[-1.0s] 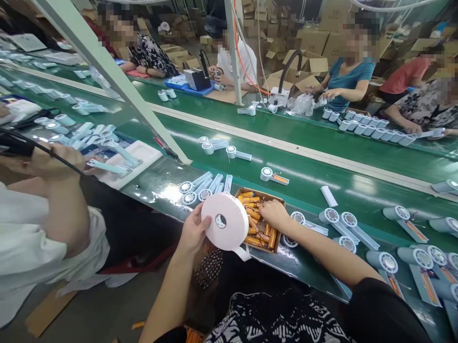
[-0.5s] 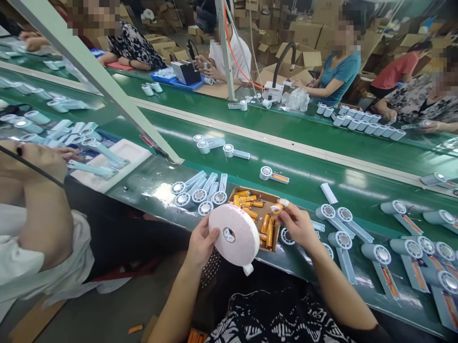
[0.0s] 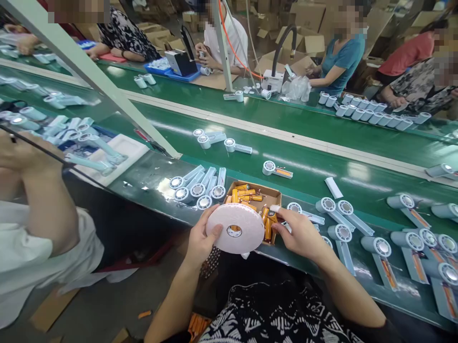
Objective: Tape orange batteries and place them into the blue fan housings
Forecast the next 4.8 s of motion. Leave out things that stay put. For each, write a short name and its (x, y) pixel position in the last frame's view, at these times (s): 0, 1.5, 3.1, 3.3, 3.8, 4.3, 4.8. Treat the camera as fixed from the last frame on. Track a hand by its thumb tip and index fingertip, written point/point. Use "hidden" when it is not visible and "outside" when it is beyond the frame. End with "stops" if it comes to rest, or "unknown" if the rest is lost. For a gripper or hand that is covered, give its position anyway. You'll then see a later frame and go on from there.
white tape roll: (235, 229) (237, 211) (234, 203) stops
orange battery: (274, 222) (324, 186) (269, 156) (275, 155) (273, 159) (284, 166) (296, 173)
blue fan housing: (236, 147) (236, 147) (268, 161) (267, 161) (268, 158) (275, 161) (289, 169)
left hand: (222, 223)/(218, 207) (243, 210)/(234, 181) (263, 164)/(262, 160) (263, 162)/(263, 158) (269, 156)/(268, 155) (275, 158)/(272, 153) (222, 225)/(235, 205)
right hand: (274, 225)/(269, 216) (316, 193)/(318, 183) (267, 161)/(266, 156) (269, 157)/(269, 155) (271, 160)/(267, 158) (270, 162)/(268, 164) (279, 221)/(277, 224)

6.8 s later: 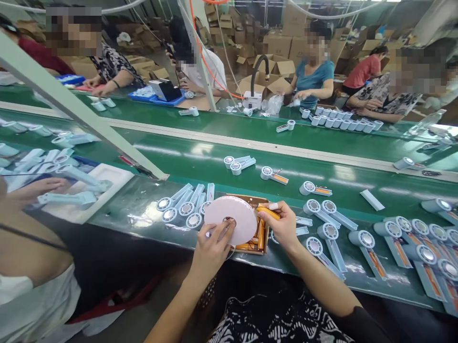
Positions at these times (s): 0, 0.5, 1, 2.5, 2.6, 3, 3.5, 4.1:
white tape roll: (230, 220) (244, 215) hidden (226, 215) stops
orange battery: (268, 213) (273, 205) (337, 191) (268, 174) (269, 175) (272, 176) (273, 178) (273, 180)
blue fan housing: (242, 167) (242, 167) (242, 167) (264, 177) (264, 177) (267, 178) stops
left hand: (224, 237)/(236, 222) (243, 236)/(235, 212) unknown
right hand: (260, 213)/(268, 212) (262, 212)/(270, 201) (332, 191)/(341, 175) (272, 176)/(269, 175) (272, 177)/(269, 176) (274, 177)/(272, 176) (276, 180)/(275, 179) (273, 182)/(272, 181)

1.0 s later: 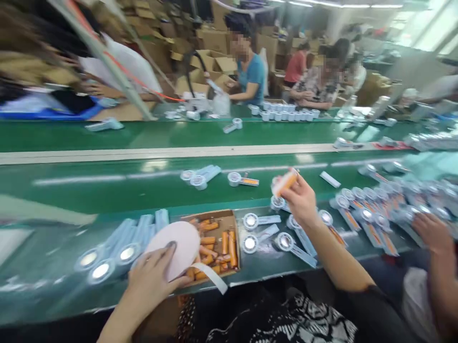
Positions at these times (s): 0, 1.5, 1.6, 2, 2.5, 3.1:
orange battery: (286, 183) (226, 179) (226, 180) (231, 181) (232, 183) (232, 185)
blue fan housing: (204, 178) (223, 183) (224, 183) (227, 183) stops
right hand: (280, 186)/(287, 166) (230, 181)/(227, 180) (231, 181)/(227, 181) (233, 181)/(231, 180) (236, 184)/(234, 183) (233, 187)/(232, 185)

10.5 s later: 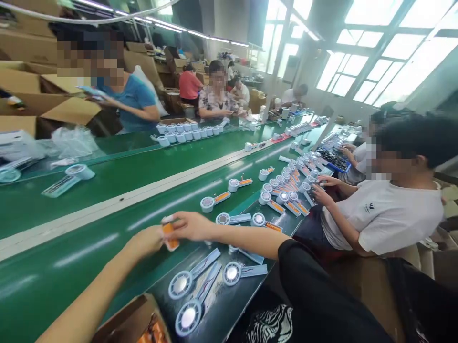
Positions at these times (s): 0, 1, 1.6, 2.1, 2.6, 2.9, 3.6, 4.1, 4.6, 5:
orange battery: (170, 235) hidden hidden hidden (207, 206) (209, 205) (213, 204) (216, 203) (129, 299) (129, 299)
blue fan housing: (163, 240) (186, 221) (188, 216) (194, 215) (200, 213) (202, 212) (203, 209) (212, 205) (126, 291) (126, 291)
left hand: (174, 235)/(174, 237) (180, 218)/(181, 220) (191, 215)/(186, 217) (196, 214)/(191, 212) (202, 211)/(197, 208) (205, 209)/(201, 206) (210, 206)/(206, 204) (217, 202)/(213, 198) outside outside

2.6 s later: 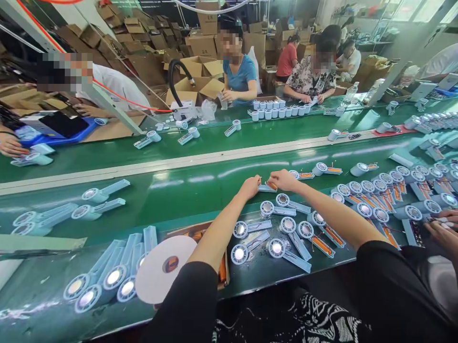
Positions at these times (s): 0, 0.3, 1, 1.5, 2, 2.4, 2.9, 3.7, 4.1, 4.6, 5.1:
white tape roll: (167, 268) (167, 268) (167, 268) (167, 268) (159, 271) (139, 281) (115, 285) (123, 286) (128, 288) (134, 289) (128, 284)
orange battery: (272, 184) (274, 184) (277, 184) (280, 185) (220, 228) stops
orange battery: hidden hidden hidden hidden hidden hidden hidden (188, 274) (191, 267) (193, 266) (214, 306)
blue fan housing: (263, 188) (265, 187) (267, 185) (275, 185) (219, 221) stops
left hand: (263, 186)/(261, 182) (266, 185)/(263, 181) (271, 185)/(268, 181) (278, 184)/(275, 179) (184, 280)/(186, 253) (163, 291)/(156, 269) (163, 290)/(138, 278) (171, 284)/(154, 279) (170, 284)/(159, 284) (173, 287)/(163, 284) (177, 283)/(152, 277)
right hand: (269, 181)/(270, 185) (272, 185)/(271, 179) (270, 193)/(269, 191) (282, 185)/(285, 183) (282, 254)/(304, 259) (186, 316)/(195, 312) (194, 236)/(195, 234) (179, 290)/(186, 285) (189, 276)/(190, 278) (191, 277)/(192, 280) (198, 305)/(202, 309)

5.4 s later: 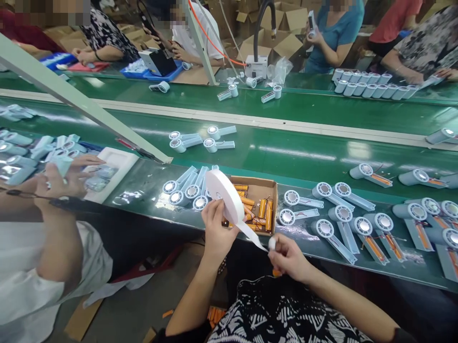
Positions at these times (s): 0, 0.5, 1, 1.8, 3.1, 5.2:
white tape roll: (225, 196) (244, 219) (268, 232) (275, 215) (296, 261) (273, 210)
orange battery: (276, 270) (297, 250) (305, 226) (306, 209) (355, 270) (361, 173)
blue fan housing: (216, 145) (216, 145) (216, 145) (216, 145) (216, 145) (319, 163)
left hand: (239, 216)/(227, 201) (237, 233)/(249, 228) (248, 238)/(268, 237) (260, 226)/(278, 222) (285, 273)/(300, 264) (312, 166)/(311, 165)
right hand: (270, 253)/(272, 253) (298, 255)/(298, 238) (299, 238)/(300, 219) (307, 213)/(306, 198) (346, 267)/(350, 255) (354, 175)/(358, 168)

